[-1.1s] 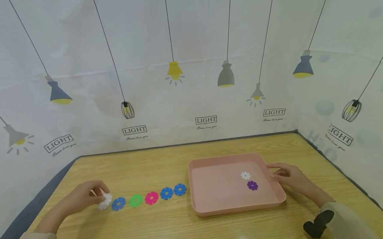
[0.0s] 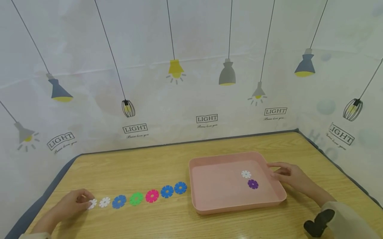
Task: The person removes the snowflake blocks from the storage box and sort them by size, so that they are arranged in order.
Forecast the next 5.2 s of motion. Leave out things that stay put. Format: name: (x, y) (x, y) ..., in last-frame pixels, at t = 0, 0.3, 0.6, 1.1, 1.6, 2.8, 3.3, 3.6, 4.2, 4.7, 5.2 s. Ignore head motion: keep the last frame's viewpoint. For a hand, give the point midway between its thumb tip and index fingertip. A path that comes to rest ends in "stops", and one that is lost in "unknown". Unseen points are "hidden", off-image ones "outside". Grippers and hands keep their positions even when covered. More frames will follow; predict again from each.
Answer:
small white snowflake block: (246, 175) (246, 175) (246, 175) (246, 175) (246, 175) (247, 174) (244, 175) (240, 168) (210, 161) (166, 170) (115, 186)
left hand: (98, 197) (99, 194) (117, 181) (181, 164) (222, 166) (246, 174) (244, 173) (240, 167) (212, 160) (169, 166) (122, 181)

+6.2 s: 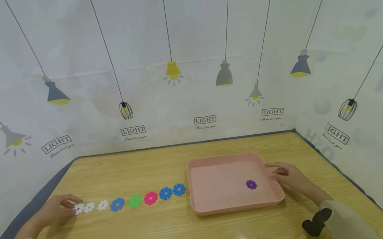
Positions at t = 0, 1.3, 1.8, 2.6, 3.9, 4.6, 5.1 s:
small purple snowflake block: (251, 185) (251, 185) (251, 185) (251, 185) (250, 181) (215, 166) (163, 169)
left hand: (85, 202) (88, 192) (178, 164) (247, 173) (249, 179) (216, 162) (166, 165)

